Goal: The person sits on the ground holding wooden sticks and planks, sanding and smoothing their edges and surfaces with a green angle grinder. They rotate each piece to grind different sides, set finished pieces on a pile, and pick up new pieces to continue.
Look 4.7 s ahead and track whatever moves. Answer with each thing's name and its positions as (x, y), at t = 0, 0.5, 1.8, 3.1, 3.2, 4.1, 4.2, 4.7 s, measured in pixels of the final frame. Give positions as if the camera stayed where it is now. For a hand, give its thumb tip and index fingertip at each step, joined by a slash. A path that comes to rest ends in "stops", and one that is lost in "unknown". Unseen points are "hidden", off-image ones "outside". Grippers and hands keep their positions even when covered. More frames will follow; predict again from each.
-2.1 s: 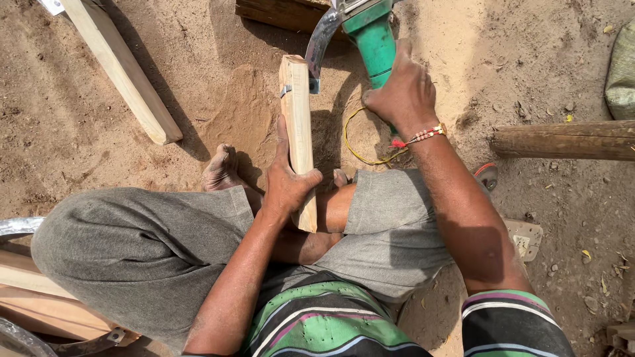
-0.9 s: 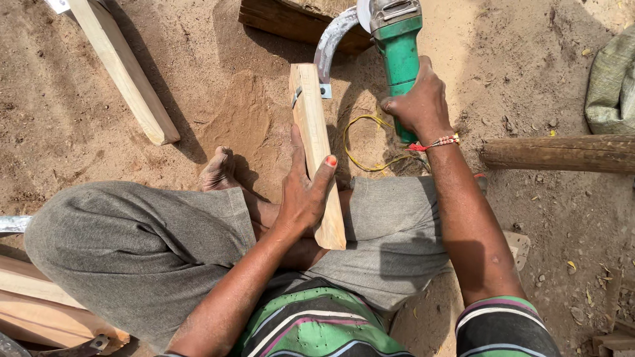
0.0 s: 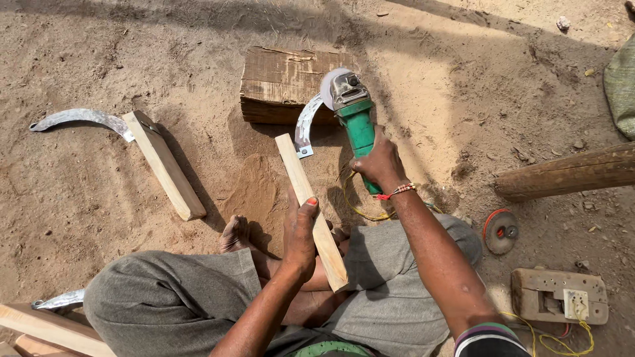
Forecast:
green angle grinder: (358, 126) (339, 131) (337, 138) (366, 104) (355, 114) (339, 123) (339, 119) (363, 102)
wooden plank with curved blade: (312, 210) (278, 206) (285, 209) (288, 218) (285, 220) (293, 203) stops
left hand: (307, 200)/(302, 186) (277, 202)/(286, 214) (280, 203)/(296, 218) (304, 226)/(291, 213) (307, 236)/(283, 208) (312, 229)/(273, 184) stops
right hand: (356, 161)/(372, 130) (342, 171)/(354, 140) (340, 176)/(352, 145) (354, 145)/(374, 118) (352, 154)/(370, 127) (359, 157)/(358, 122) (358, 158)/(359, 122) (370, 139)/(381, 114)

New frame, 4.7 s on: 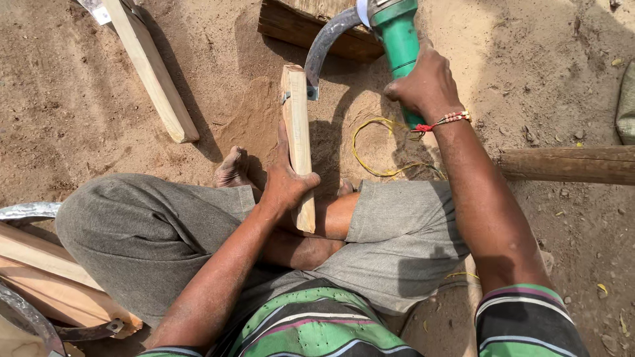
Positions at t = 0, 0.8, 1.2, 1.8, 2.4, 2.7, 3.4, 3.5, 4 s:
green angle grinder: (400, 42) (398, 51) (395, 54) (363, 84) (352, 83) (356, 83) (352, 81) (380, 59) (384, 53)
wooden plank with curved blade: (299, 147) (328, 160) (323, 162) (298, 161) (291, 161) (297, 161) (303, 169) stops
left hand: (316, 178)/(278, 119) (340, 158)/(309, 128) (335, 158)/(307, 127) (303, 157)/(303, 163) (284, 154)/(299, 164) (291, 152)/(304, 162) (295, 156)/(315, 171) (298, 159)/(318, 174) (299, 159)/(319, 181)
right hand: (396, 88)/(415, 61) (394, 93)/(420, 56) (379, 97)/(406, 69) (364, 123)/(378, 87) (352, 123)/(369, 87) (356, 120)/(374, 86) (357, 113)/(380, 82) (364, 103)/(389, 77) (367, 101)/(391, 73)

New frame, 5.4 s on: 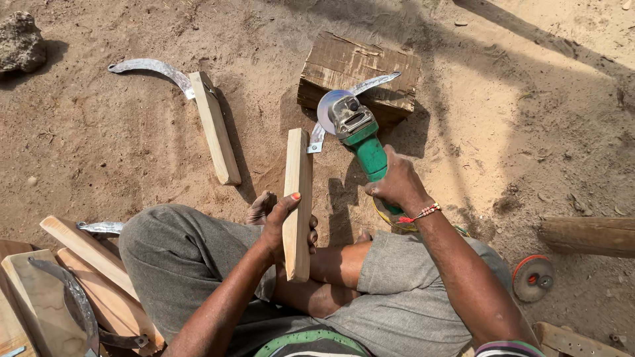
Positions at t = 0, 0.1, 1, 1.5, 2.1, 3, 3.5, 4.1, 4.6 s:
green angle grinder: (366, 148) (372, 139) (392, 121) (379, 133) (449, 115) (399, 98) (396, 85) (388, 102) (403, 110)
wooden plank with curved blade: (297, 203) (299, 205) (327, 213) (334, 214) (285, 134) (298, 127) (301, 129) (305, 143) (305, 143)
left hand: (293, 197)/(309, 207) (295, 197)/(311, 210) (328, 203)/(342, 221) (331, 205)/(333, 204) (316, 221)/(260, 111) (296, 114)/(303, 123) (299, 105)/(309, 114) (369, 125)/(373, 138) (416, 108)/(418, 116)
right hand: (367, 182)/(381, 153) (369, 179)/(385, 153) (380, 163)/(401, 143) (375, 168)/(393, 141) (426, 150)/(435, 133) (392, 139)/(409, 104) (389, 126)/(407, 98) (394, 138)/(406, 100) (410, 152)/(424, 125)

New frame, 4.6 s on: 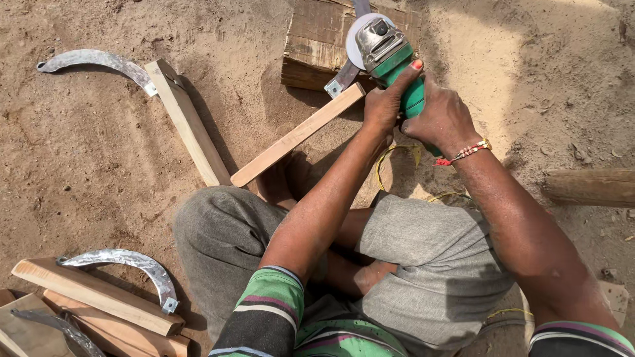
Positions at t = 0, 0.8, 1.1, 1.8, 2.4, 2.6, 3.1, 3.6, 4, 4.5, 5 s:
green angle grinder: (400, 74) (405, 77) (396, 71) (410, 47) (400, 60) (396, 64) (396, 67) (412, 73) (417, 73) (420, 71) (411, 44)
left hand: (417, 73)/(417, 79) (420, 66)/(421, 76) (421, 51)/(419, 63) (426, 40)/(420, 57) (425, 57)/(428, 61) (419, 61)/(422, 66) (417, 68)/(421, 69) (432, 75)/(436, 80) (427, 65)/(431, 71) (422, 37)/(425, 46) unknown
right hand: (411, 122)/(424, 89) (420, 134)/(434, 68) (416, 130)/(428, 56) (408, 107)/(430, 54) (425, 121)/(436, 70) (419, 128)/(429, 76) (429, 127)/(437, 74) (436, 134)/(445, 87) (430, 127)/(445, 91) (420, 109)/(436, 73) (413, 94)/(430, 66)

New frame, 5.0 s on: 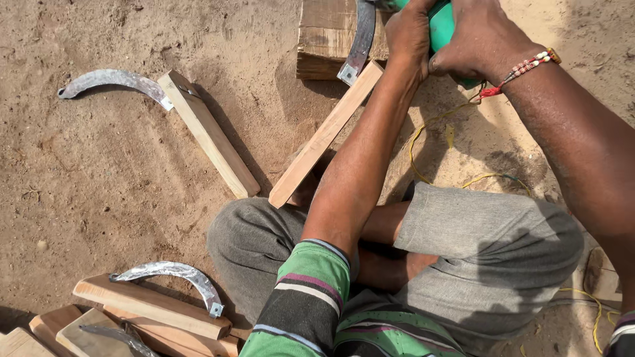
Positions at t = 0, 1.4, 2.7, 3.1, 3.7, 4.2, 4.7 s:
green angle grinder: (435, 14) (409, 55) (402, 22) (441, 46) (535, 22) outside (574, 35)
wooden plank with curved blade: (326, 134) (326, 134) (326, 134) (326, 134) (309, 124) (223, 150) (229, 55)
right hand: (440, 70)/(458, 36) (446, 111)/(452, 57) (442, 75)/(449, 26) (442, 102)/(451, 78) (489, 76)/(500, 45) (633, 41)/outside (517, 94)/(530, 48)

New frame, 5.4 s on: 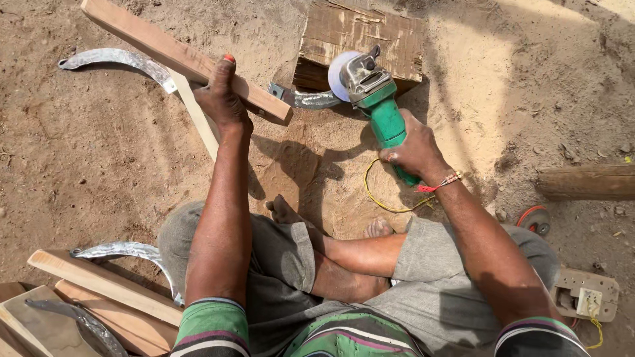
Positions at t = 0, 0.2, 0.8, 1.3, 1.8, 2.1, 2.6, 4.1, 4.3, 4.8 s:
green angle grinder: (384, 115) (402, 89) (405, 82) (400, 108) (410, 107) (404, 112) (407, 97) (378, 129) (337, 153) (391, 111)
wooden plank with curved blade: (189, 61) (187, 62) (192, 68) (192, 74) (217, 88) (218, 91) (223, 87) (184, 69) (185, 73) (178, 72)
left hand: (228, 57)/(205, 56) (230, 60)/(207, 59) (221, 63)/(218, 66) (216, 67)/(220, 69) (214, 72)/(223, 79) (213, 73)/(219, 79) (219, 70)/(213, 76) (233, 82)/(193, 70) (230, 83)/(199, 73) (214, 82)/(197, 73)
right hand: (385, 151)/(394, 117) (394, 128)/(408, 100) (396, 125)/(414, 96) (402, 142)/(416, 108) (397, 151)/(415, 121) (393, 155)/(410, 126) (396, 140)/(413, 112) (370, 163)/(382, 139) (339, 190)/(351, 169) (384, 149)/(401, 127)

